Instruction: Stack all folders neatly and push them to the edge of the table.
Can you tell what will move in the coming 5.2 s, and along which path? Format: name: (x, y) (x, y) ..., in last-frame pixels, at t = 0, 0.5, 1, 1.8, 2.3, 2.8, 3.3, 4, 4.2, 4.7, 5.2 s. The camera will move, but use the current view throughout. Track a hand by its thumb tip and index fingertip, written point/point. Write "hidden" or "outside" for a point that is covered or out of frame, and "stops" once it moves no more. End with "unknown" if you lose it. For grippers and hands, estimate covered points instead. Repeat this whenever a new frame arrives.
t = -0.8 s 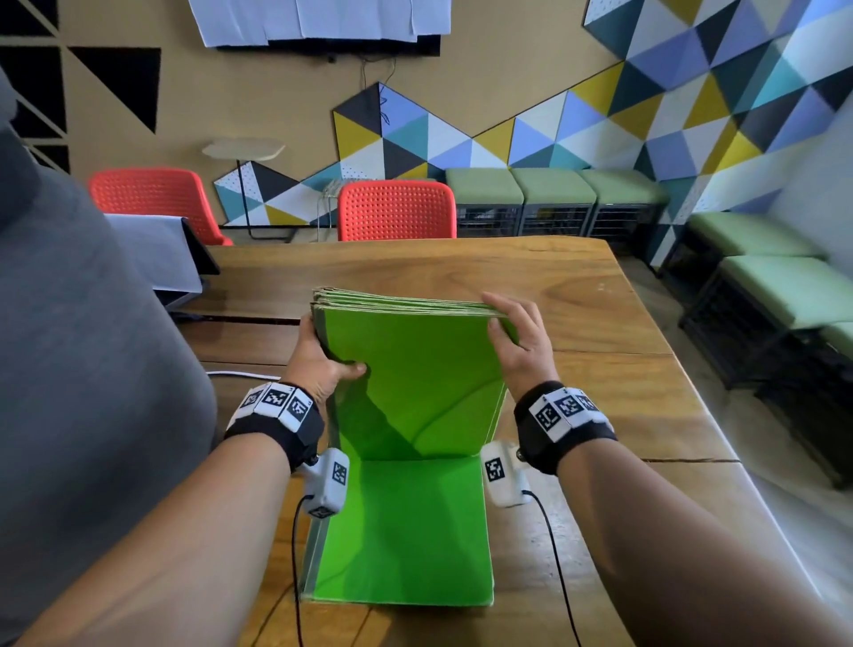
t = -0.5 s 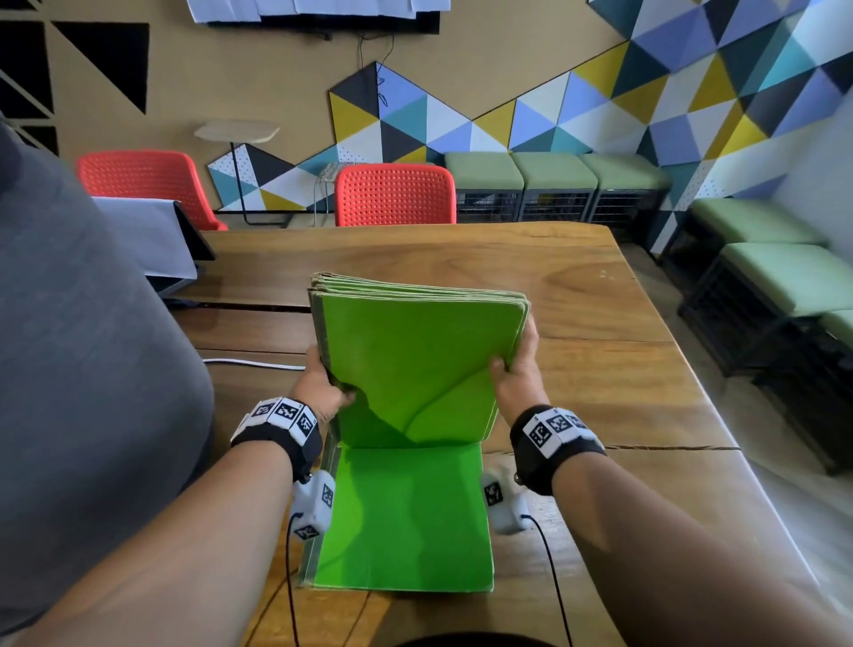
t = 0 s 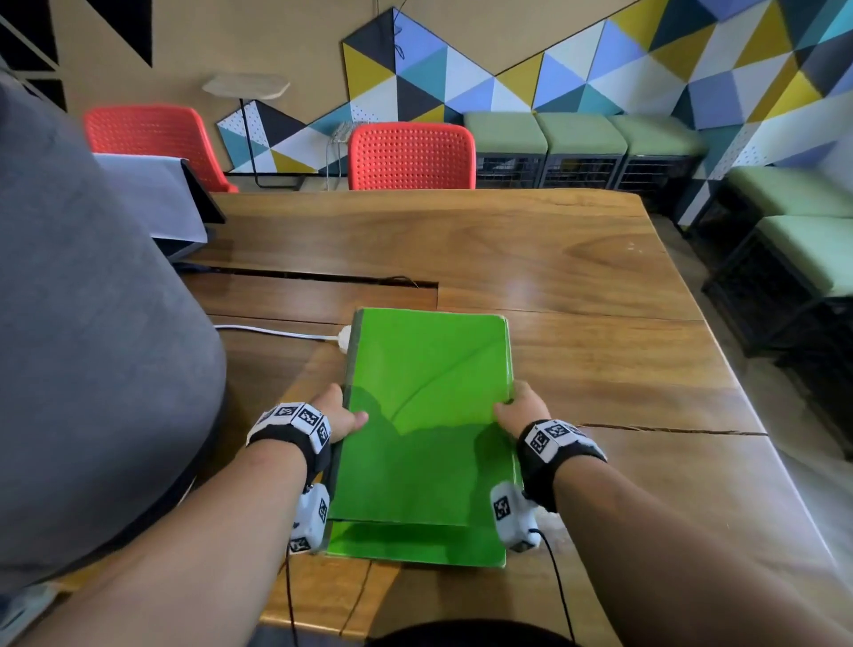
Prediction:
stack of green folders: (426, 414) (421, 447) (420, 448) (420, 445) (436, 331) (441, 346) (439, 347) (497, 359) (538, 369) (630, 362) (628, 356)
left hand: (367, 413)/(333, 391) (370, 439)/(339, 427) (372, 427)/(335, 424) (376, 428)/(345, 426) (367, 362)/(361, 333) (395, 361)/(371, 327) (384, 378)/(378, 353) (448, 365)/(412, 347) (492, 363)/(452, 353) (592, 362)/(548, 358) (592, 360)/(559, 365)
right hand: (499, 408)/(507, 396) (490, 438)/(492, 440) (477, 442)/(487, 449) (470, 445)/(496, 435) (500, 354)/(513, 316) (501, 360)/(523, 319) (509, 370)/(522, 349) (573, 386)/(583, 376) (614, 387)/(620, 383) (709, 373)/(709, 374) (699, 383)/(699, 370)

